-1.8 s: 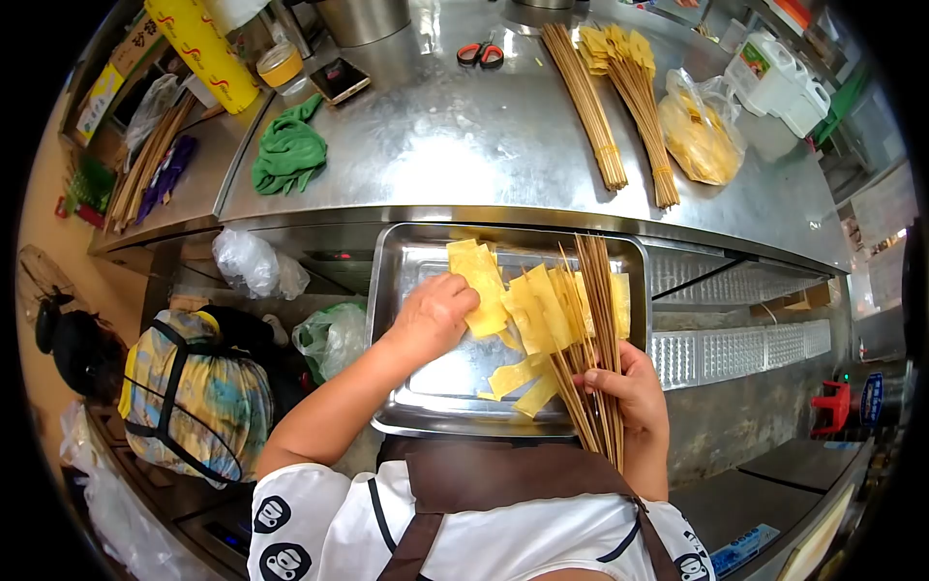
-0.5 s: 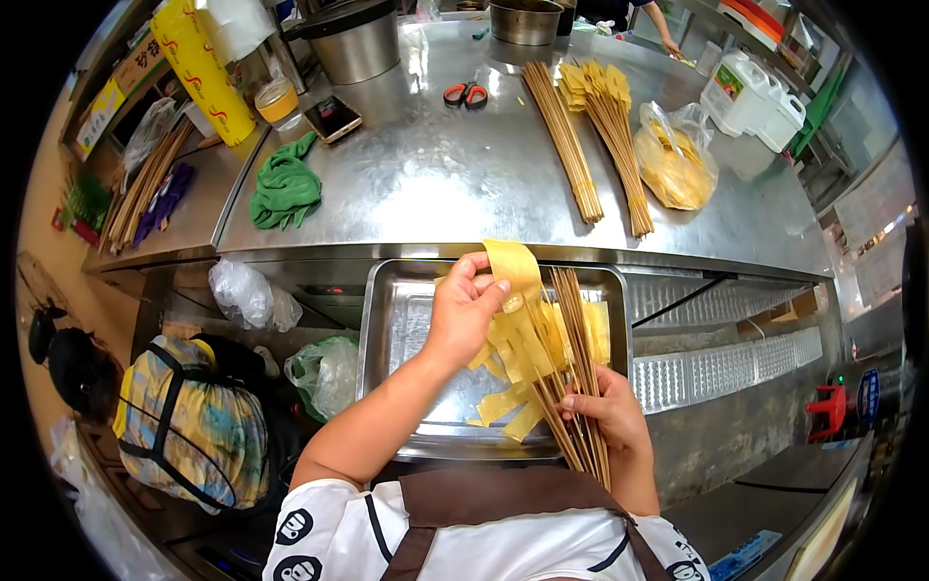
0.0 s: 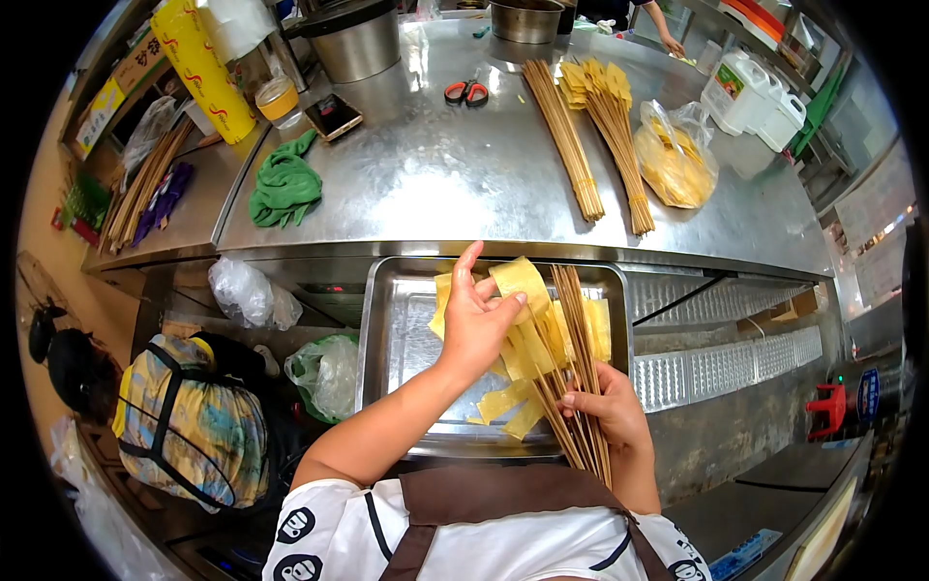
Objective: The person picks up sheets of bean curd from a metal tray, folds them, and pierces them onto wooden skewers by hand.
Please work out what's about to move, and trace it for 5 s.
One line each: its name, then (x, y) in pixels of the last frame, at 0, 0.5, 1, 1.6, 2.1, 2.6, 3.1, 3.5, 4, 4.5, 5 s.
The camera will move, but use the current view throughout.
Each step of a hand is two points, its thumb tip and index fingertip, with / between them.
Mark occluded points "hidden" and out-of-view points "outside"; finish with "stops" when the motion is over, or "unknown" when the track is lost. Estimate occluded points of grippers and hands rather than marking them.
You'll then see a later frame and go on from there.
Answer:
yellow bean curd sheet: (521, 288) (531, 310) (521, 294) (537, 311) (529, 300) (541, 319) (546, 327) stops
left hand: (516, 290)/(490, 249) (520, 302)/(522, 290) (515, 286)/(512, 269) (528, 308)/(529, 302) (518, 292)/(512, 271) (531, 316)/(524, 298) (547, 363)/(524, 318) (551, 366)/(524, 306) (551, 345)/(544, 317) (525, 335)/(523, 307) (453, 353)/(469, 332)

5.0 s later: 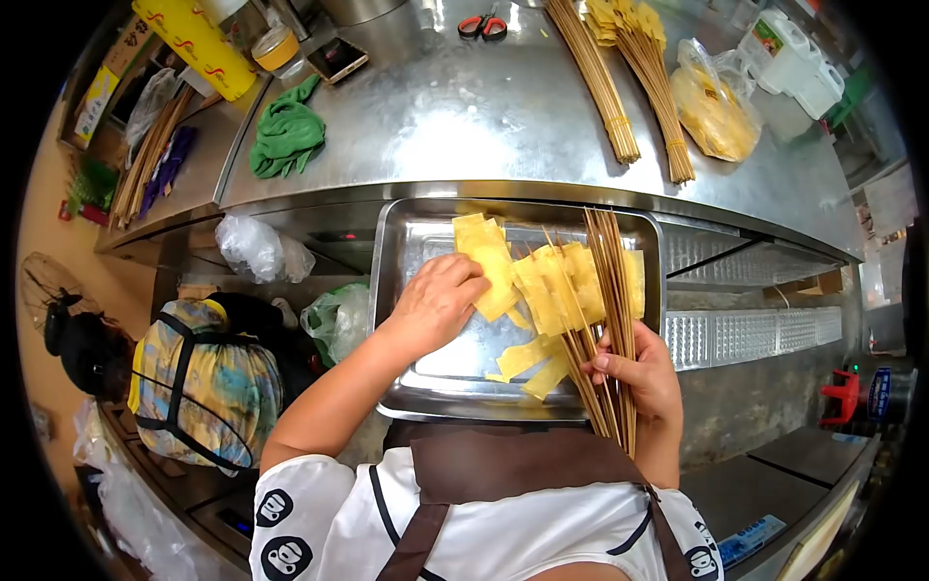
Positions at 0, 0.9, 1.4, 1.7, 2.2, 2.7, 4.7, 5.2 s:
yellow bean curd sheet: (491, 276) (503, 217) (525, 209) (541, 225) (547, 252) (544, 250) (554, 257) (557, 273)
left hand: (470, 305)/(488, 282) (506, 209)/(509, 201) (522, 201)/(534, 193) (539, 234)/(541, 215) (529, 233)/(530, 219) (533, 244)/(525, 222) (554, 284)/(546, 250) (569, 313)/(574, 280)

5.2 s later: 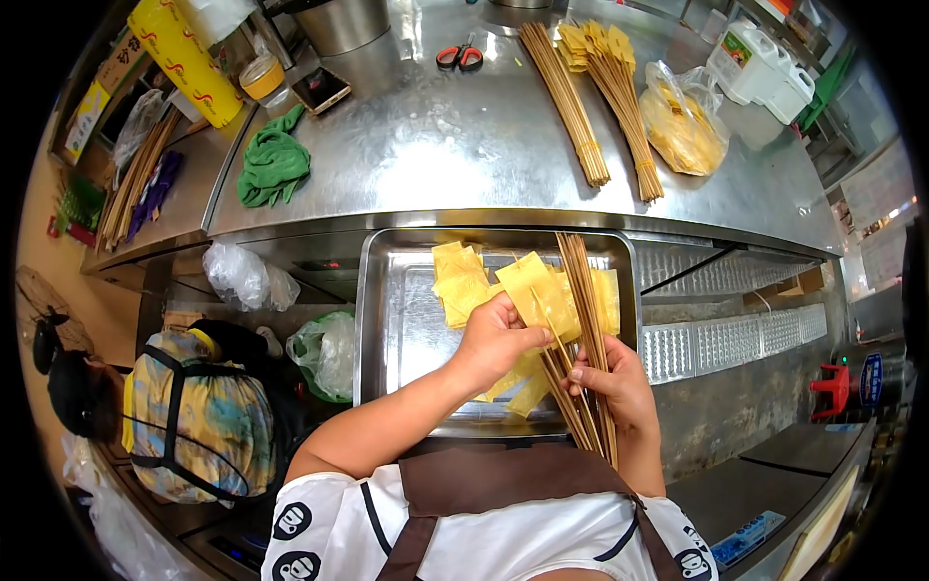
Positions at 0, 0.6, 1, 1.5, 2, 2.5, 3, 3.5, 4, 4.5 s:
yellow bean curd sheet: (534, 295) (543, 302) (546, 303) (561, 301) hidden hidden hidden hidden hidden hidden
yellow bean curd sheet: (464, 292) (464, 292) (464, 292) (469, 292) (461, 263) (501, 236) (519, 246) (533, 275) (522, 263) (522, 263)
left hand: (549, 332)/(551, 301) (545, 302)/(538, 281) (536, 301)/(522, 275) (456, 326)/(467, 301) (455, 261)/(463, 253) (491, 227)/(501, 224) (512, 252)/(509, 229) (517, 264)/(521, 254) (510, 255)/(499, 233) (510, 253)/(507, 249)

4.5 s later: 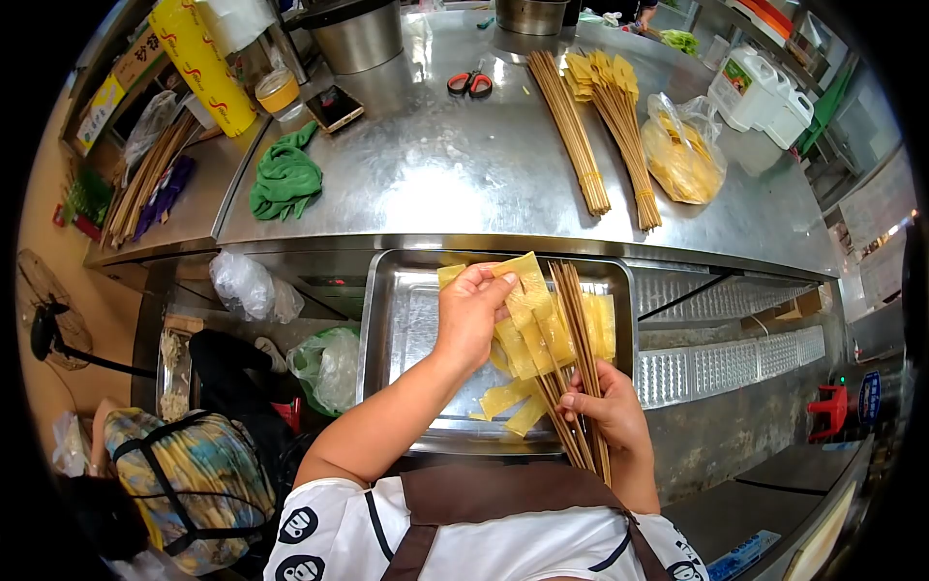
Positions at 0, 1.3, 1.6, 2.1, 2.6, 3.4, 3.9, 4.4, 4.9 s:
yellow bean curd sheet: (524, 286) (536, 308) (539, 313) (538, 325) (547, 329) (557, 328) hidden hidden hidden
yellow bean curd sheet: hidden (465, 307) (465, 307) (465, 307) (465, 307) (472, 314) (465, 306) (504, 252) (531, 286)
left hand: (513, 277)/(510, 273) (530, 309)/(515, 280) (539, 331)/(533, 303) (554, 358)/(556, 336) (548, 335)/(545, 325) (457, 338)/(474, 309) (461, 313)/(461, 308) (490, 244)/(497, 241) (523, 286)/(524, 270)

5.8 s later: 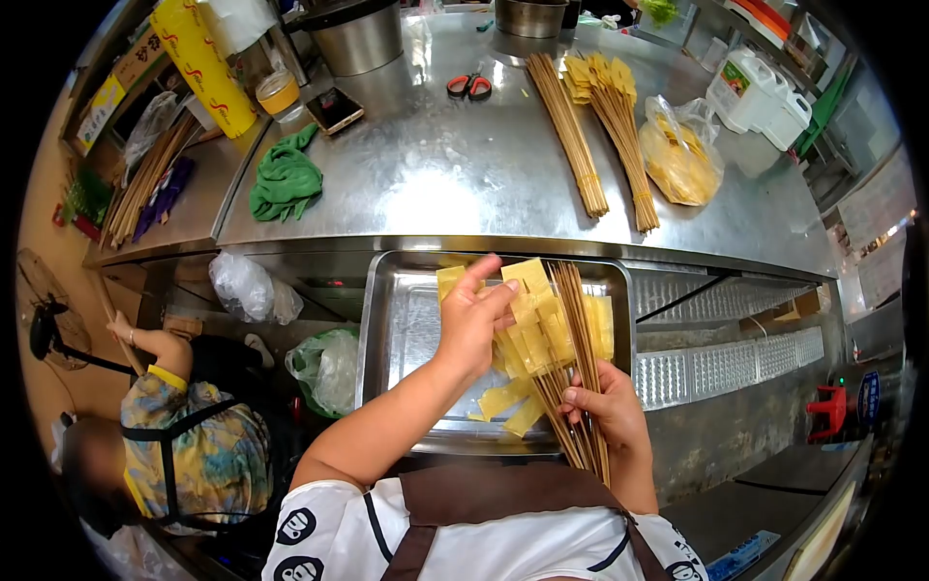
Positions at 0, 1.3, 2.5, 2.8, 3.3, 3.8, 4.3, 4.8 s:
yellow bean curd sheet: (527, 286) (534, 299) (545, 328) (545, 329) (556, 327) hidden hidden hidden
yellow bean curd sheet: hidden hidden (465, 313) (465, 313) (465, 313) (457, 318) (462, 306) (464, 273)
left hand: (515, 288)/(503, 266) (518, 283)/(522, 272) (553, 337)/(550, 314) (549, 332)/(543, 315) (465, 319)/(474, 285) (435, 336)/(448, 331) (441, 322)/(446, 317) (458, 277)/(461, 266)

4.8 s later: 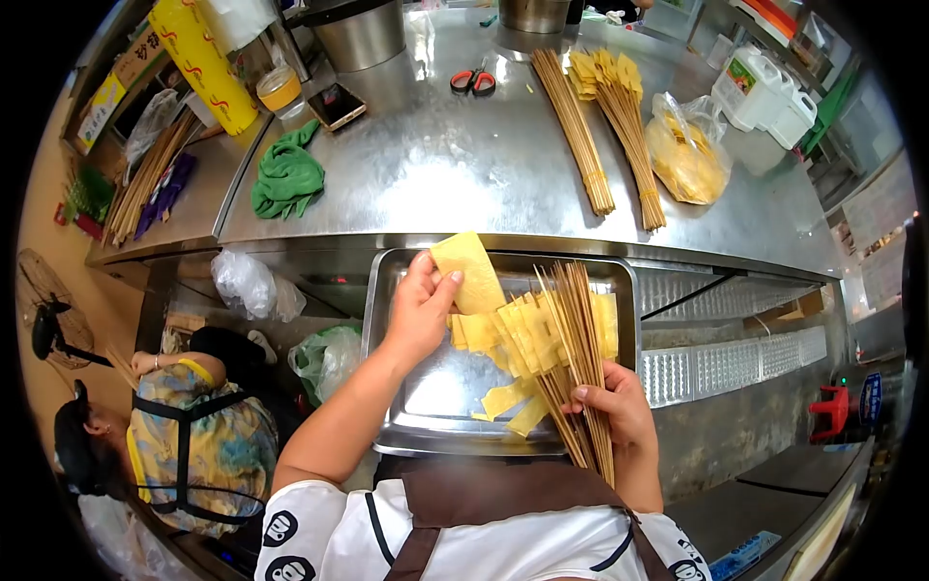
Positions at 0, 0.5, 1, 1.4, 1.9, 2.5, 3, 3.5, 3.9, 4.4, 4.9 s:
yellow bean curd sheet: (469, 273) (503, 260) (509, 259) (514, 259) (510, 260) (507, 267) (500, 262) (514, 263) (517, 269) (533, 300) (523, 282)
left hand: (462, 276)/(465, 264) (503, 263)/(506, 242) unknown

